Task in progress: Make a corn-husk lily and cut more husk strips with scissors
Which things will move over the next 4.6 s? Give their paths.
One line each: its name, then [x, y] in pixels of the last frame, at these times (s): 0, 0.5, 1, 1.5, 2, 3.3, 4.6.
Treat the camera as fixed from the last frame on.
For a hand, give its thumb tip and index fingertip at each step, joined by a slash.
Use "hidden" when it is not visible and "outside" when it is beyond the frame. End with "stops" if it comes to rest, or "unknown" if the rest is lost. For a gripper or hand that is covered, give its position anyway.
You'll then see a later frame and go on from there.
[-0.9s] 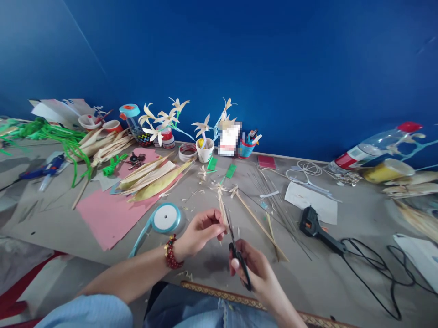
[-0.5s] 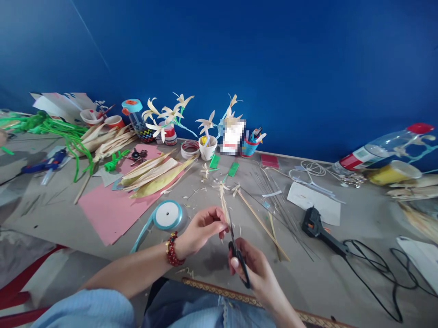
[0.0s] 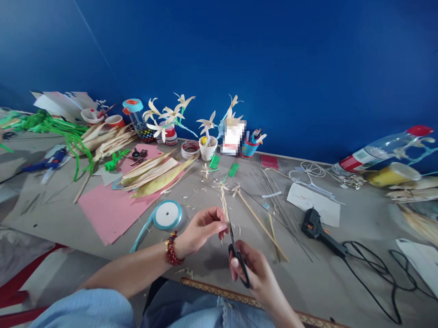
black-handled scissors: [233, 245] [234, 247] [239, 249] [241, 249] [241, 249] [266, 239] [242, 254]
pale corn-husk strip: [224, 209] [225, 210] [228, 214] [232, 217] [233, 218] [238, 240] [227, 223]
left hand: [228, 225]/[223, 226] [228, 225]/[222, 226] [228, 225]/[222, 226] [231, 232]/[223, 233] [231, 232]/[224, 233] [233, 237]/[225, 237] [227, 224]/[222, 226]
right hand: [231, 257]/[234, 263] [232, 256]/[235, 266] [238, 259]/[242, 267] [238, 261]/[246, 267] [241, 260]/[247, 267] [246, 249]/[248, 239] [240, 269]/[243, 269]

